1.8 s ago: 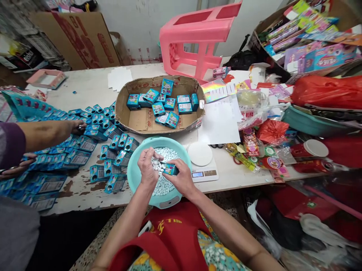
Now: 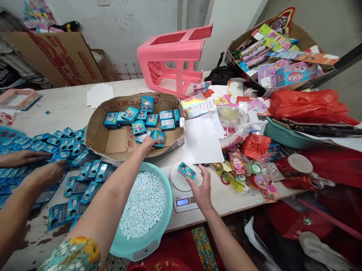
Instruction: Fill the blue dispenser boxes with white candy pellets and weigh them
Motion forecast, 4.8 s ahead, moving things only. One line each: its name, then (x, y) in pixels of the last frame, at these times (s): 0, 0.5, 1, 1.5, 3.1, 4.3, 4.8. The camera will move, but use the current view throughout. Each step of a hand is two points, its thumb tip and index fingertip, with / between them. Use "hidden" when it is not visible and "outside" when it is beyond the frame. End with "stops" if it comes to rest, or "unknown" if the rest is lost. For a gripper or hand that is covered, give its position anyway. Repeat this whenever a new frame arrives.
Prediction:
blue dispenser box: (187, 171) (185, 172) (183, 177) stops
blue dispenser box: hidden (138, 179) (153, 203) (155, 201) (140, 218) (147, 206) (143, 213)
right hand: (188, 178)/(198, 166) (165, 195)/(169, 180) (152, 208)/(157, 195) (153, 205)/(160, 193) (136, 221)/(137, 208) (147, 210)/(151, 198) (143, 216)/(146, 204)

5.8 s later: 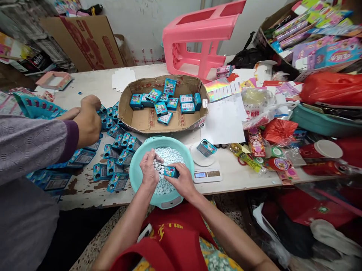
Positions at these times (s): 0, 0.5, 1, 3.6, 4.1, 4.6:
blue dispenser box: (170, 172) (170, 171) (167, 173) (245, 167) stops
left hand: (155, 151)/(156, 159) (154, 149)/(158, 158) (150, 151)/(156, 161) outside unknown

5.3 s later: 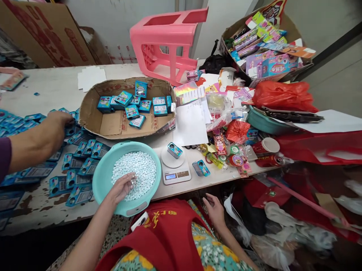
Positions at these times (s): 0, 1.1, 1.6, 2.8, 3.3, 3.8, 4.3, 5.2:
blue dispenser box: (175, 151) (175, 151) (175, 151) (175, 151) (175, 151) (175, 151) (175, 151) (71, 217)
left hand: (135, 177)/(136, 175) (171, 146)/(175, 148) (158, 148)/(160, 148) (159, 159)/(158, 160) (172, 144)/(175, 143) (152, 155)/(153, 157) (159, 154)/(160, 151) (65, 217)/(57, 222)
right hand: (205, 199)/(206, 195) (193, 180)/(193, 176) (198, 187)/(198, 183) (200, 189)/(200, 186) (204, 192)/(204, 190) stops

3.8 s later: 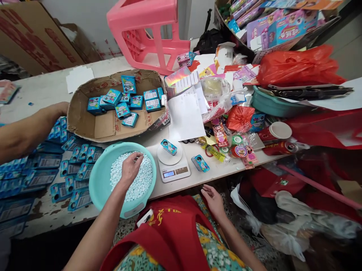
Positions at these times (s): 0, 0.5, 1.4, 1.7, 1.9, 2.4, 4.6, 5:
blue dispenser box: (169, 147) (169, 147) (70, 223) (84, 203) (85, 201) (88, 199) stops
left hand: (142, 156)/(144, 157) (150, 154)/(151, 150) (61, 226)/(55, 231) (89, 203)/(71, 207) (91, 203)/(64, 211) (45, 214)/(51, 209) (142, 195)/(146, 186) (132, 193)/(130, 182)

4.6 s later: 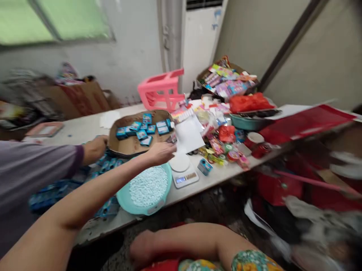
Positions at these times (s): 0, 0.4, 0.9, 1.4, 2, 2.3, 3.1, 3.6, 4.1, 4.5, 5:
blue dispenser box: (205, 166) (205, 166) (207, 165) (170, 167) (157, 174) (169, 165) (182, 157) stops
blue dispenser box: (141, 135) (141, 135) (141, 135) (141, 135) (141, 135) (141, 135) (152, 144) (161, 186) (165, 178) (154, 181) (153, 179)
left hand: (175, 161)/(176, 159) (154, 193)/(150, 187) (159, 179)/(159, 181) (143, 158)/(144, 165) (139, 152)/(142, 161) (146, 160)/(145, 165) (154, 140)/(151, 139) (160, 166)/(155, 163) unknown
right hand: (127, 264)/(131, 257) (233, 211)/(235, 213) (205, 164)/(210, 162) (165, 168)/(168, 162) (152, 175)/(154, 167) (164, 162)/(167, 158) (180, 156)/(182, 147) (159, 186)/(164, 182) (161, 176)/(164, 172) (152, 182)/(152, 176) (150, 182)/(151, 174)

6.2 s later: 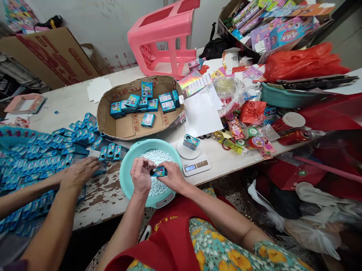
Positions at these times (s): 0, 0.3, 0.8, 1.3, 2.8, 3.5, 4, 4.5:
blue dispenser box: (159, 172) (161, 172) (163, 166) (155, 174) (155, 170) (154, 167) (168, 174) (218, 163)
left hand: (140, 159)/(145, 162) (148, 170)/(145, 167) (166, 174)/(164, 174) (138, 161)/(140, 164) (140, 154)/(143, 159) (135, 156)/(139, 159) (157, 155)/(157, 146) (164, 147)/(163, 143)
right hand: (159, 176)/(158, 168) (161, 175)/(161, 168) (162, 171)/(164, 162) (154, 178)/(156, 170) (153, 175)/(153, 165) (154, 174)/(155, 165) (167, 182)/(169, 170) (217, 169)/(223, 162)

